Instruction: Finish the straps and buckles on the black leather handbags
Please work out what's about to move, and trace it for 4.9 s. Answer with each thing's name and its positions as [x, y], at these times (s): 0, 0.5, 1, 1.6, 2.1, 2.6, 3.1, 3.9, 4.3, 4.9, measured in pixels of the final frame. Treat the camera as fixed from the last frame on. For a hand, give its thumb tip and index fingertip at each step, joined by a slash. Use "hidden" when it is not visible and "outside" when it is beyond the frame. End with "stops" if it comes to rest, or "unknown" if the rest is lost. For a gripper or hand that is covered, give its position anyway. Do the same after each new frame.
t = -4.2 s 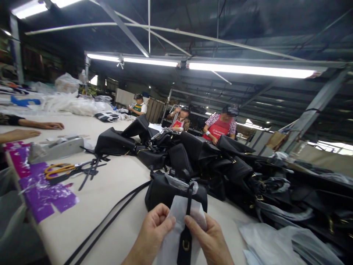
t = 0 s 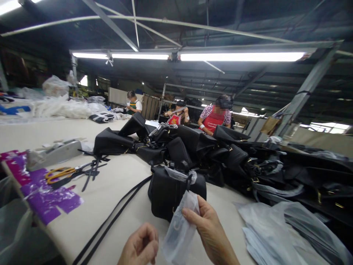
white translucent wrapping sheet: [181, 228] [181, 221] [181, 218] [176, 223] [175, 217] [177, 210] [171, 227] [172, 229] [177, 212] [178, 213]
left hand: [156, 229]/[157, 239] [182, 217]/[177, 225] [182, 216]/[179, 224] [180, 250]/[177, 230] [169, 229]/[164, 242] [164, 230]/[176, 217] [167, 235]/[173, 227] [172, 227]/[178, 225] [175, 214]/[176, 221] [180, 212]/[184, 204]
right hand: [181, 209]/[181, 200] [193, 204]/[186, 205] [181, 214]/[173, 210] [181, 204]/[179, 216] [179, 207]/[178, 209] [181, 196]/[183, 192] [177, 207]/[173, 195] [176, 205]/[183, 209] [179, 203]/[185, 210] [184, 202]/[182, 208]

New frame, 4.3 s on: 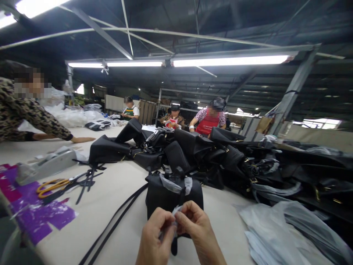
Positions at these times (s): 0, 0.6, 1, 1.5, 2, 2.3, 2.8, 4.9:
white translucent wrapping sheet: [174, 221] [175, 221] [175, 225] [177, 223] [176, 222] [176, 227] [178, 243] [177, 233]
left hand: [173, 223]/[174, 230] [178, 220]/[182, 212] [181, 217]/[175, 208] [170, 221]/[181, 213] [176, 210]/[175, 216] [180, 213]/[178, 219] [184, 218]/[179, 220] [181, 210]/[183, 222]
right hand: [176, 211]/[183, 217] [181, 210]/[179, 216] [180, 211]/[184, 207] [184, 203]/[183, 196] [181, 209]/[184, 194] [180, 212]/[183, 197] [182, 210]/[185, 198] [187, 221]/[191, 238]

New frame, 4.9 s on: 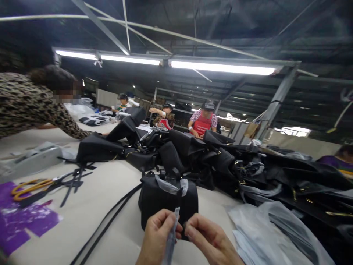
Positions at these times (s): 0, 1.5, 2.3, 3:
white translucent wrapping sheet: [172, 236] [167, 238] [164, 241] [167, 222]
left hand: [177, 212]/[177, 223] [172, 216]/[170, 221] [166, 221]/[162, 217] [162, 238]/[171, 224]
right hand: [183, 223]/[185, 240] [168, 216]/[170, 224] [171, 217]/[170, 229] [165, 216]/[169, 231]

